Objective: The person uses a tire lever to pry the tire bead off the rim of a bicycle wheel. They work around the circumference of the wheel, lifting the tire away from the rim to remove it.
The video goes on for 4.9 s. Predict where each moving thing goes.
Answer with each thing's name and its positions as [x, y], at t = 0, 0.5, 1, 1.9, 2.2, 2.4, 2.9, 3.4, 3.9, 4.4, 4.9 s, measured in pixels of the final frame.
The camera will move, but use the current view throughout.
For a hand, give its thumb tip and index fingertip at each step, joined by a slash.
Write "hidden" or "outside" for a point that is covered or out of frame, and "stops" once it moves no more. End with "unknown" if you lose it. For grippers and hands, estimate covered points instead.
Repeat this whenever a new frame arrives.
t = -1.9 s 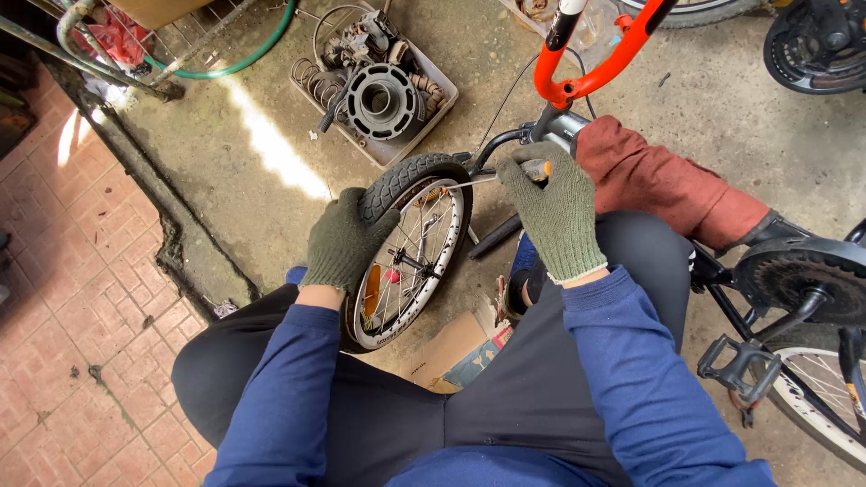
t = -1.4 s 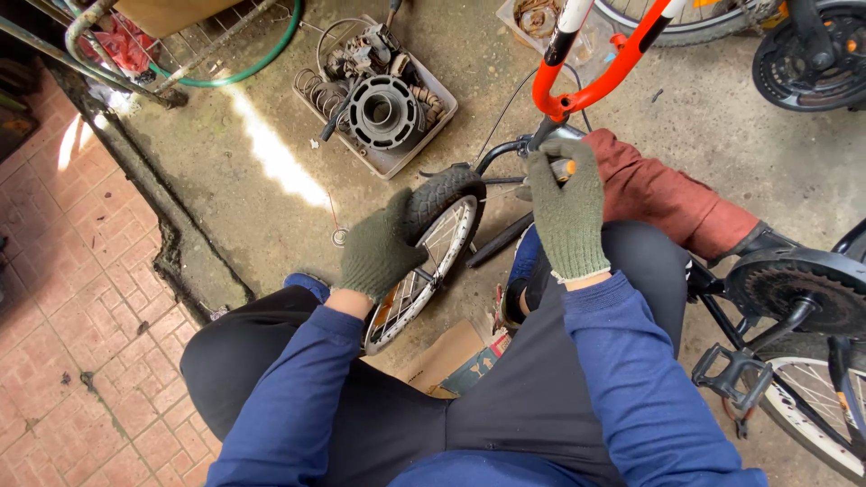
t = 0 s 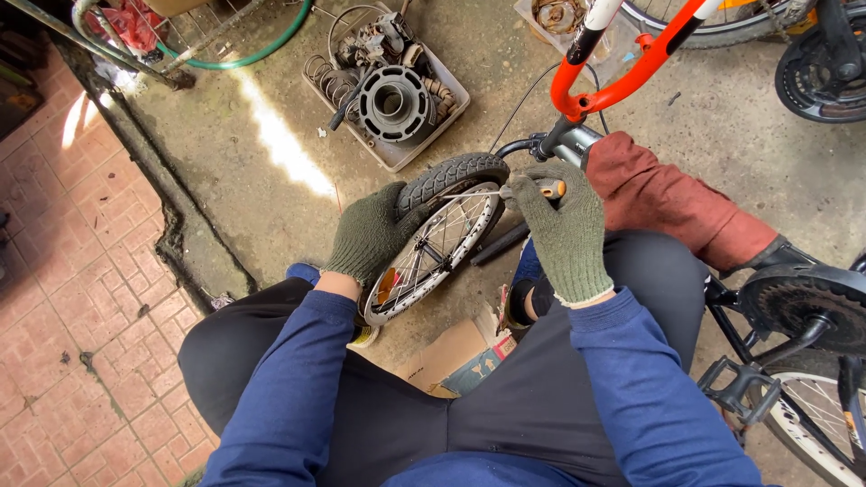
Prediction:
screwdriver with orange and grey handle: [503, 192] [501, 184] [488, 181] [466, 220] [447, 237] [443, 239] [456, 226] [448, 231] [457, 223] [439, 225] [454, 224]
left hand: [427, 208]/[404, 192] [426, 211]/[408, 193] [425, 212]/[408, 191] [431, 224]/[398, 171] [424, 223]/[399, 171] [421, 222]/[398, 170] [410, 224]/[386, 170] [411, 221]/[389, 165] [399, 233]/[376, 194] [401, 224]/[379, 193] [398, 224]/[375, 199]
right hand: [505, 181]/[522, 179] [504, 163]/[524, 156] [480, 167]/[505, 158] [465, 240]/[470, 218] [442, 258]/[462, 231] [437, 256]/[450, 241] [453, 252]/[455, 221] [430, 245]/[440, 227] [447, 238]/[457, 221] [434, 242]/[440, 230] [453, 238]/[458, 229]

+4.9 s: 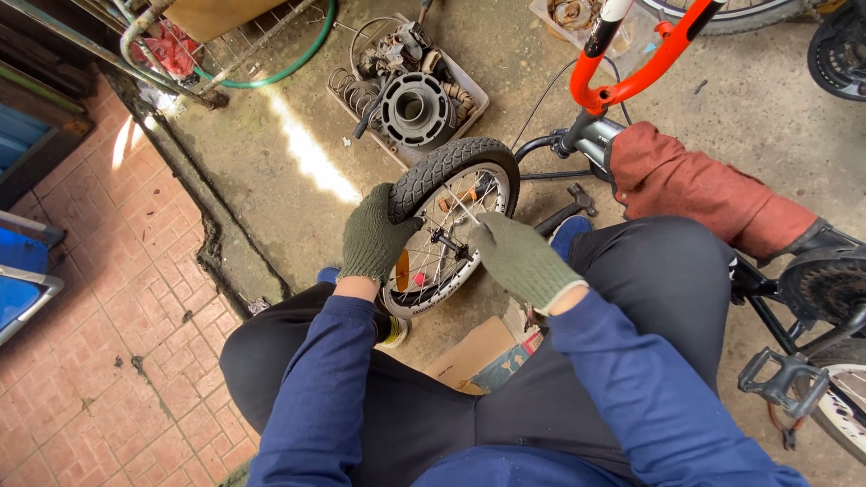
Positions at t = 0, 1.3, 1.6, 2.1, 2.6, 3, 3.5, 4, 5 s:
screwdriver with orange and grey handle: [475, 221] [422, 191] [425, 170] [476, 167] [481, 224] [476, 222] [482, 223] [464, 210] [447, 231]
right hand: [475, 235]/[479, 226] [455, 188]/[455, 166] [462, 184]/[457, 158] [491, 192]/[494, 168] [480, 238]/[483, 214] [470, 239]/[482, 216] [493, 240]/[493, 222] [479, 225]/[477, 218] [435, 242]/[442, 224]

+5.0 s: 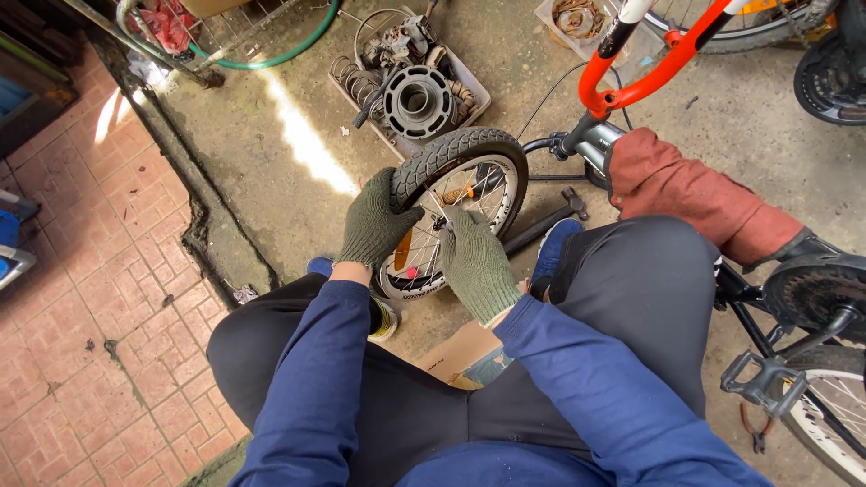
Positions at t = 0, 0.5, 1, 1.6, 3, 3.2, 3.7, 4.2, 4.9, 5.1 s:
screwdriver with orange and grey handle: [448, 223] [443, 233] [440, 240] [485, 264] [472, 184] [476, 205] [469, 208] [474, 190] [459, 220] [444, 227]
left hand: [423, 215]/[395, 175] [425, 211]/[400, 175] [427, 210]/[407, 176] [424, 209]/[405, 176] [423, 227]/[398, 197] [422, 224]/[396, 196] [428, 227]/[401, 198] [438, 234]/[412, 201] [437, 218]/[406, 187] [433, 211]/[403, 178]
right hand: [435, 234]/[442, 216] [429, 246]/[438, 229] [427, 253]/[438, 234] [484, 291]/[479, 286] [488, 202]/[493, 184] [498, 227]/[493, 205] [469, 223]/[476, 199] [473, 196]/[487, 172] [466, 230]/[470, 219] [440, 249]/[451, 234]

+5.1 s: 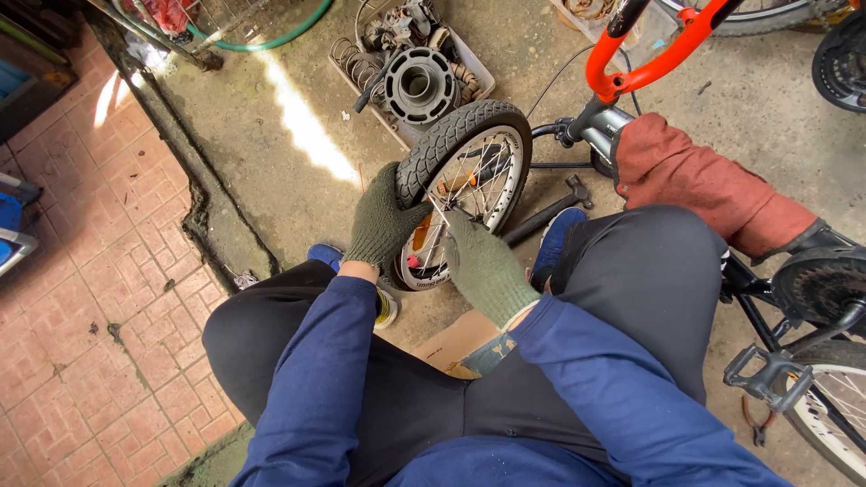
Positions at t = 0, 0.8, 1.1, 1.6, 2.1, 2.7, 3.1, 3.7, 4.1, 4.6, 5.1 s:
small bicycle wheel with black tire and white rim: [460, 198] [457, 197] [461, 187] [487, 192] [495, 198] [491, 190] [495, 195] [489, 193] [491, 194] [475, 193] [467, 199]
screwdriver with orange and grey handle: [445, 221] [440, 233] [451, 216] [488, 219] [502, 229] [527, 206] [505, 221] [494, 227] [551, 216] [525, 168] [581, 166]
left hand: [434, 204]/[404, 169] [427, 214]/[390, 163] [429, 208]/[396, 170] [444, 207]/[426, 165] [454, 211]/[439, 170] [453, 207]/[436, 161] [453, 210]/[437, 164] [448, 210]/[435, 162] [447, 209]/[436, 162] [438, 205]/[421, 163] [451, 217]/[438, 174]
right hand: [440, 243]/[452, 228] [439, 257]/[438, 232] [446, 232]/[449, 212] [492, 245]/[493, 219] [507, 250]/[510, 221] [503, 217]/[518, 189] [492, 233]/[514, 202] [492, 230]/[505, 206] [545, 212]/[571, 203] [522, 170]/[520, 136] [494, 174]/[504, 151]

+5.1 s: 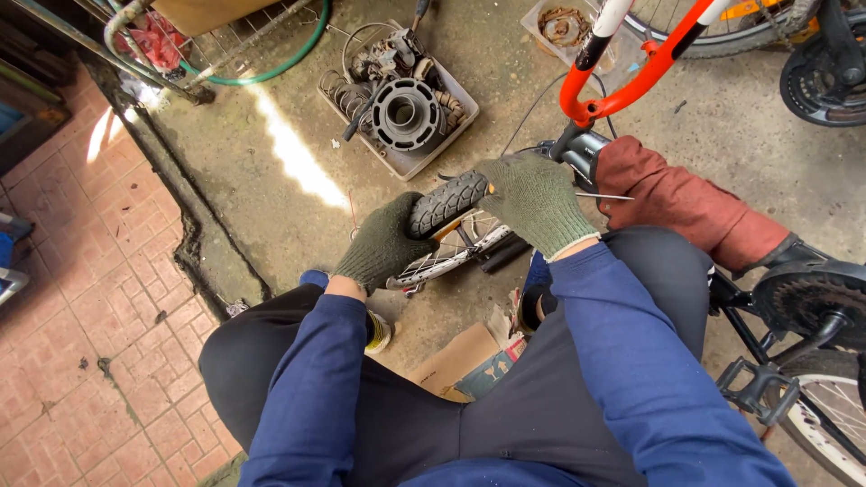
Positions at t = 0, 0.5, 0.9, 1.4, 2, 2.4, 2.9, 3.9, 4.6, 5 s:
screwdriver with orange and grey handle: [563, 193] [495, 173] [502, 190] [491, 195] [482, 201] [487, 197] [497, 192] [487, 209] [481, 185] [463, 224]
left hand: [439, 245]/[426, 203] [428, 239]/[408, 199] [426, 220]/[407, 186] [425, 218]/[405, 181] [427, 214]/[409, 183] [432, 216]/[417, 186] [437, 219]/[423, 189] [433, 229]/[416, 183] [432, 232]/[415, 187] [419, 216]/[398, 179]
right hand: [480, 203]/[488, 180] [483, 177]/[492, 155] [499, 179]/[513, 158] [492, 188]/[511, 177] [476, 196]/[497, 185] [487, 183]/[500, 179] [500, 172]/[521, 177] [486, 203]/[500, 198] [468, 173]/[487, 171] [468, 235]/[473, 224]

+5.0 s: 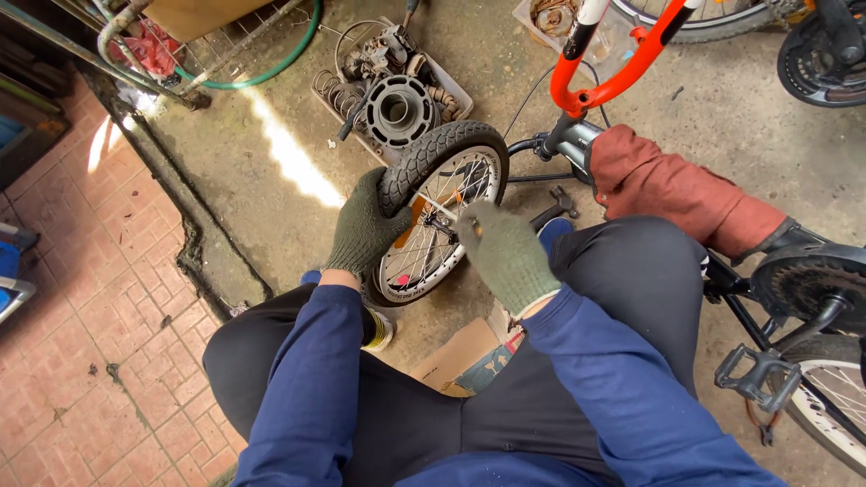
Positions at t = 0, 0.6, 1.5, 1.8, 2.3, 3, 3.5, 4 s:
screwdriver with orange and grey handle: [453, 216] [439, 232] [429, 243] [436, 231] [457, 209] [437, 211] [425, 215] [432, 220]
left hand: [409, 211]/[387, 175] [411, 204]/[382, 169] [408, 224]/[368, 181] [413, 217]/[381, 191] [421, 222]/[397, 190] [418, 216]/[391, 183] [414, 208]/[388, 185] [420, 211]/[390, 177]
right hand: [459, 228]/[463, 217] [438, 257]/[446, 241] [430, 265]/[439, 250] [427, 246]/[435, 239] [460, 212]/[467, 214] [434, 224]/[441, 222] [414, 227]/[424, 218] [426, 233]/[425, 230]

